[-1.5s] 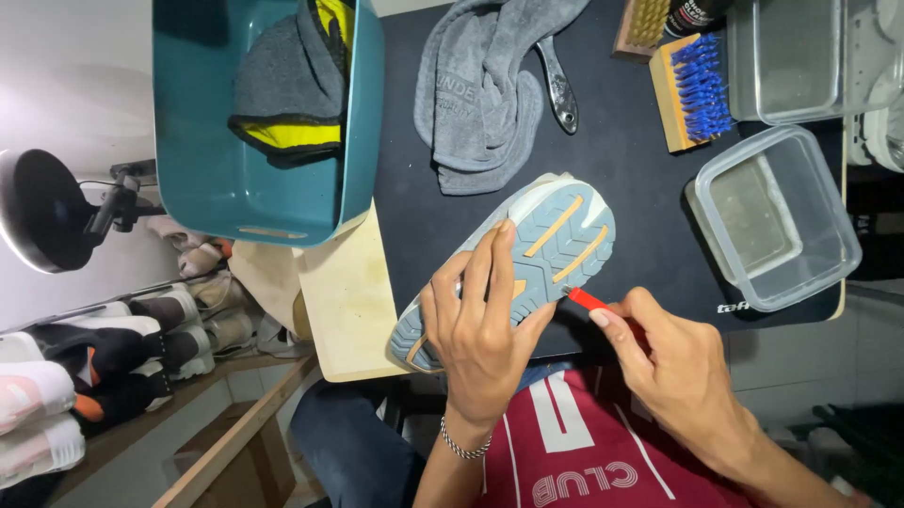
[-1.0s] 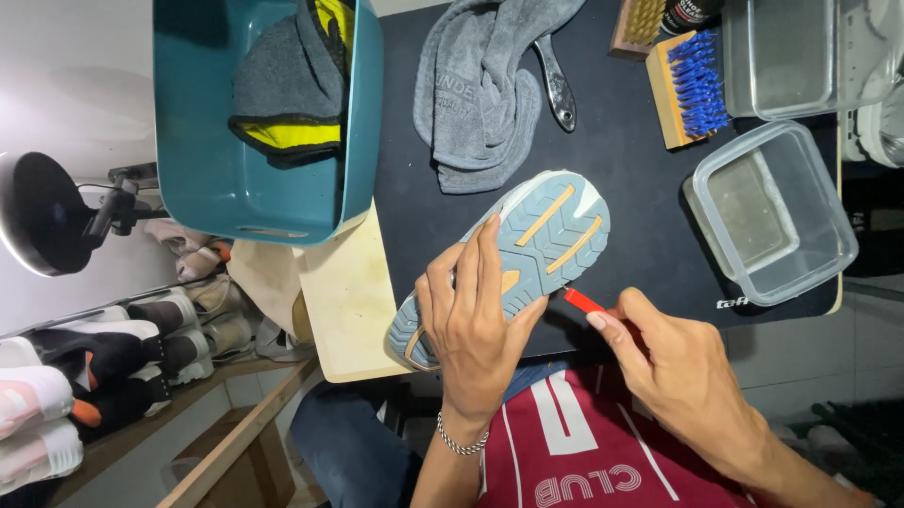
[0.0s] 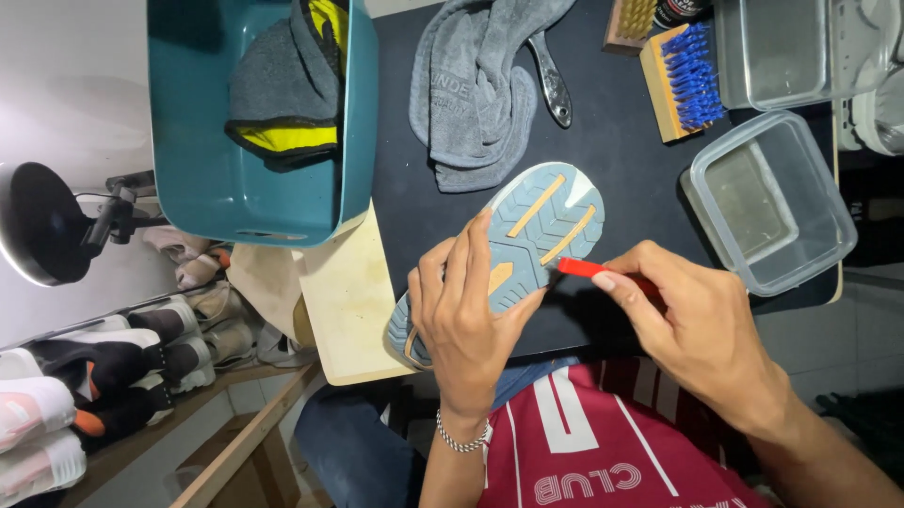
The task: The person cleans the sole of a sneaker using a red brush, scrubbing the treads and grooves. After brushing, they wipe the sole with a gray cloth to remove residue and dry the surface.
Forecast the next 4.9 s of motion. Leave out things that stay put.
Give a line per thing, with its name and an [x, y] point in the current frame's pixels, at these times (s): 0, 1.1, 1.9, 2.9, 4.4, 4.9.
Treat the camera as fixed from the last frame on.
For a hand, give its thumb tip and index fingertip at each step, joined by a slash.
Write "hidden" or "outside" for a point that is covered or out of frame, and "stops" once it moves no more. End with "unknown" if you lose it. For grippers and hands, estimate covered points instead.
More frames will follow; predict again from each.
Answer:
sneaker with blue and orange sole: [506, 258] [527, 270] [532, 269] [529, 284] [538, 279] [526, 278]
red-handled brush: [629, 282] [669, 246] [824, 182] [771, 210] [667, 280] [736, 229]
left hand: [545, 267]/[483, 217] [561, 296]/[512, 239] [557, 292]/[508, 242] [547, 314]/[507, 254] [574, 295]/[520, 245] [565, 295]/[510, 243]
right hand: [604, 281]/[610, 286] [584, 273]/[623, 270] [698, 181]/[751, 207] [671, 220]/[715, 239] [585, 291]/[615, 305] [644, 226]/[680, 253]

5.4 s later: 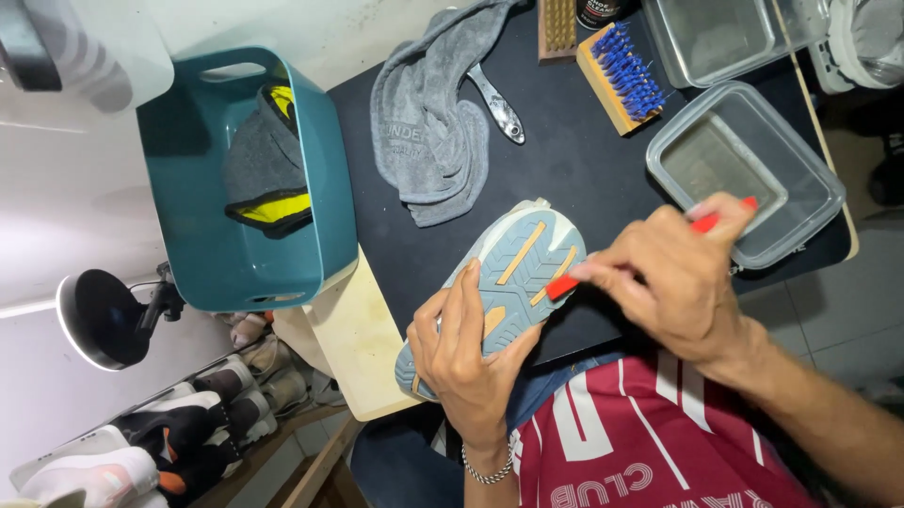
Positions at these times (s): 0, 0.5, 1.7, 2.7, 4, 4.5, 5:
sneaker with blue and orange sole: [497, 296] [494, 295] [466, 276] [441, 280] [420, 274] [489, 290] [512, 291]
red-handled brush: [650, 247] [757, 212] [563, 291] [670, 232] [756, 197] [776, 185] [651, 254]
left hand: [542, 305]/[471, 271] [537, 305]/[463, 265] [505, 278]/[441, 267] [459, 333]/[435, 365] [450, 296]/[373, 262] [521, 305]/[458, 260] [560, 305]/[496, 269]
right hand: [568, 272]/[606, 274] [672, 213]/[698, 219] [543, 279]/[555, 273] [656, 252]/[674, 236] [745, 196]/[739, 180] [753, 169]/[766, 162] [564, 292]/[605, 295]

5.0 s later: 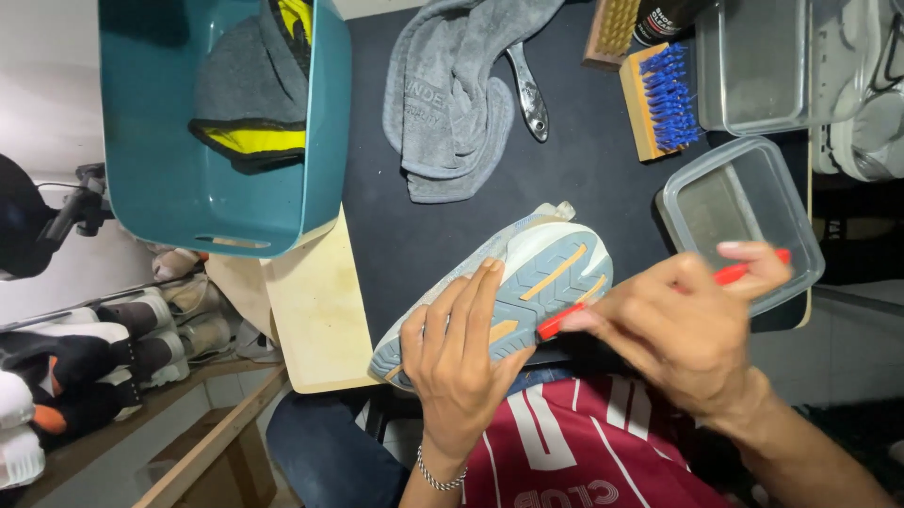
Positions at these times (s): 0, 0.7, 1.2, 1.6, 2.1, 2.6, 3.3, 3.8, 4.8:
sneaker with blue and orange sole: [506, 296] [506, 295] [511, 300] [513, 296] [523, 300] [519, 300] [526, 292] [518, 281] [530, 287]
red-handled brush: [661, 292] [691, 261] [634, 307] [665, 290] [634, 319] [659, 277] [672, 323] [658, 315] [606, 283]
left hand: [551, 321]/[495, 269] [538, 318]/[494, 267] [546, 311]/[498, 266] [544, 312]/[497, 268] [565, 319]/[497, 270] [583, 339]/[493, 258] [577, 322]/[507, 264] [568, 313]/[495, 242] [600, 315]/[523, 238]
right hand: [563, 310]/[601, 322] [622, 251]/[645, 272] [553, 318]/[581, 328] [593, 291]/[615, 306] [560, 323]/[598, 342] [610, 262]/[623, 277] [620, 309]/[642, 329] [635, 307]/[643, 318] [591, 276]/[610, 307]

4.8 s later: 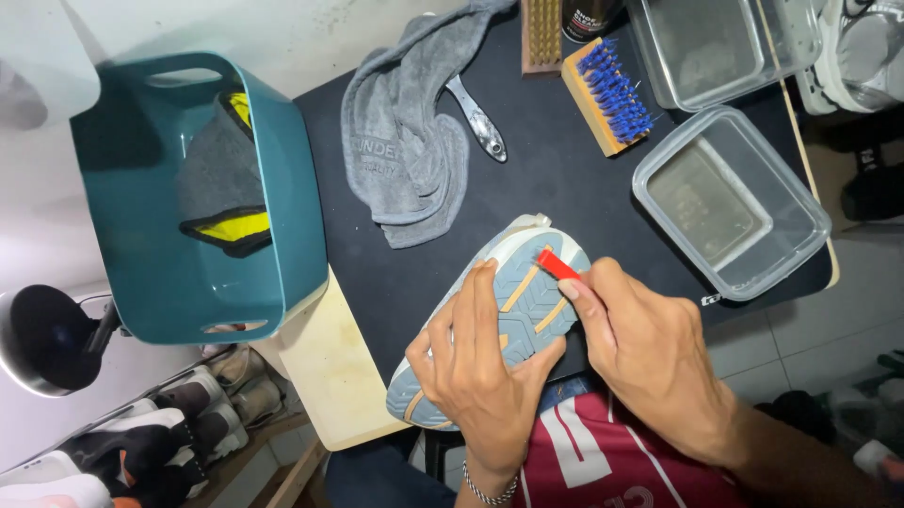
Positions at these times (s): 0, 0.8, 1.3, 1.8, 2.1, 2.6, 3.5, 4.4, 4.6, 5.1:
sneaker with blue and orange sole: [503, 317] [511, 322] [515, 324] [520, 324] [515, 323] [513, 321] [518, 331] [510, 322] [513, 333] [506, 337]
red-handled brush: [590, 291] [599, 287] [762, 232] [668, 315] [640, 309] [687, 311] [684, 325] [692, 320] [642, 340] [626, 332]
left hand: [575, 334]/[489, 268] [581, 343]/[498, 270] [572, 318]/[494, 276] [586, 324]/[496, 277] [585, 328]/[492, 270] [585, 325]/[495, 270] [586, 354]/[514, 277] [577, 346]/[508, 274] [578, 370]/[506, 272] [569, 373]/[500, 275]
right hand: [573, 287]/[601, 314] [578, 279]/[598, 294] [743, 226]/[743, 218] [621, 313]/[635, 309] [592, 304]/[602, 303] [634, 306]/[645, 308] [629, 311]/[656, 332] [634, 311]/[664, 328] [593, 336]/[609, 344] [575, 327]/[592, 332]

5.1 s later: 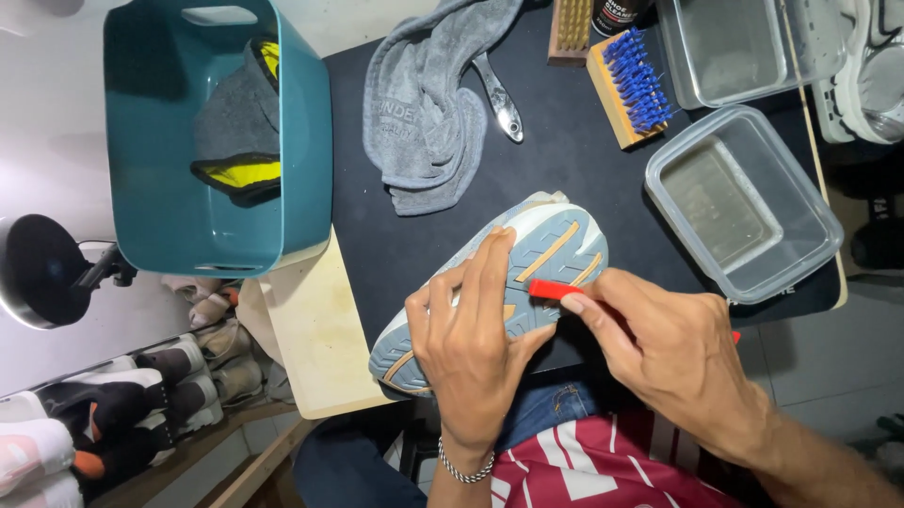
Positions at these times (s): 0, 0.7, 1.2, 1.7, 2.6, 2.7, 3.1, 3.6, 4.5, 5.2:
sneaker with blue and orange sole: [506, 292] [504, 288] [509, 285] [512, 283] [523, 281] [527, 277] [527, 282] [523, 281] [504, 272] [470, 265]
red-handled brush: [627, 310] [684, 318] [651, 313] [633, 304] [652, 292] [687, 306] [659, 309] [678, 316] [779, 240] [595, 316]
left hand: [566, 329]/[507, 234] [572, 317]/[499, 231] [576, 320]/[504, 229] [575, 322]/[508, 229] [582, 323]/[514, 231] [580, 328]/[526, 235] [587, 332]/[531, 239] [576, 332]/[527, 237] [559, 319]/[505, 233] [504, 314]/[446, 221]
right hand: [576, 300]/[592, 310] [629, 305]/[673, 326] [601, 306]/[628, 318] [583, 296]/[628, 314] [608, 277]/[653, 300] [629, 293]/[677, 307] [618, 297]/[663, 316] [642, 302]/[673, 325] [760, 237]/[760, 220] [581, 312]/[558, 273]

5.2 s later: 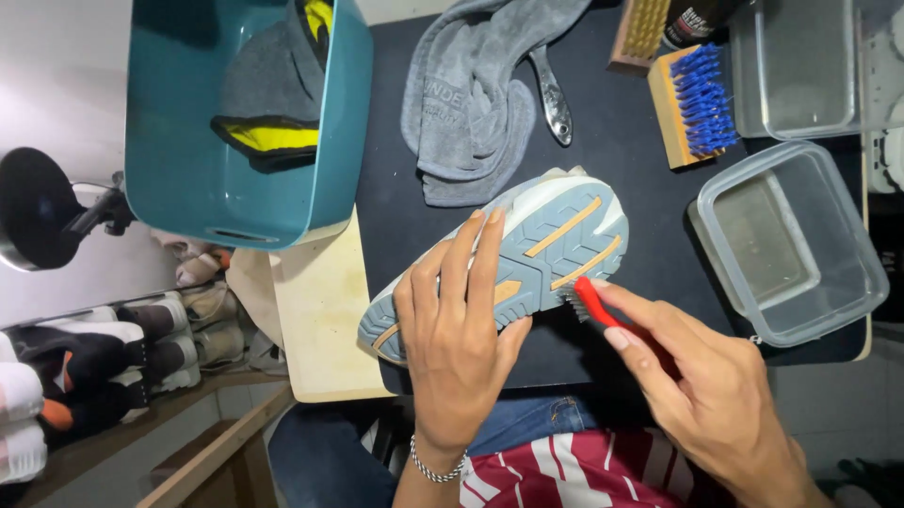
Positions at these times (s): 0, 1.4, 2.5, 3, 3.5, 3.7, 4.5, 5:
sneaker with blue and orange sole: [506, 268] [550, 255] [546, 259] [552, 254] [555, 257] [553, 252] stops
red-handled brush: [636, 341] [629, 285] [620, 299] [619, 304] [647, 202] [639, 245] [653, 277] [663, 286]
left hand: [529, 323]/[494, 220] [605, 264]/[532, 203] [601, 268]/[525, 209] [609, 264]/[529, 206] [589, 271]/[536, 215] [593, 267]/[527, 211] [589, 271]/[531, 212] [584, 270]/[522, 207]
right hand: [620, 335]/[601, 290] [614, 277]/[619, 279] [611, 295]/[619, 309] [614, 300]/[623, 318] [649, 207]/[652, 237] [647, 253]/[648, 271] [640, 274]/[632, 272] [655, 285]/[655, 293]

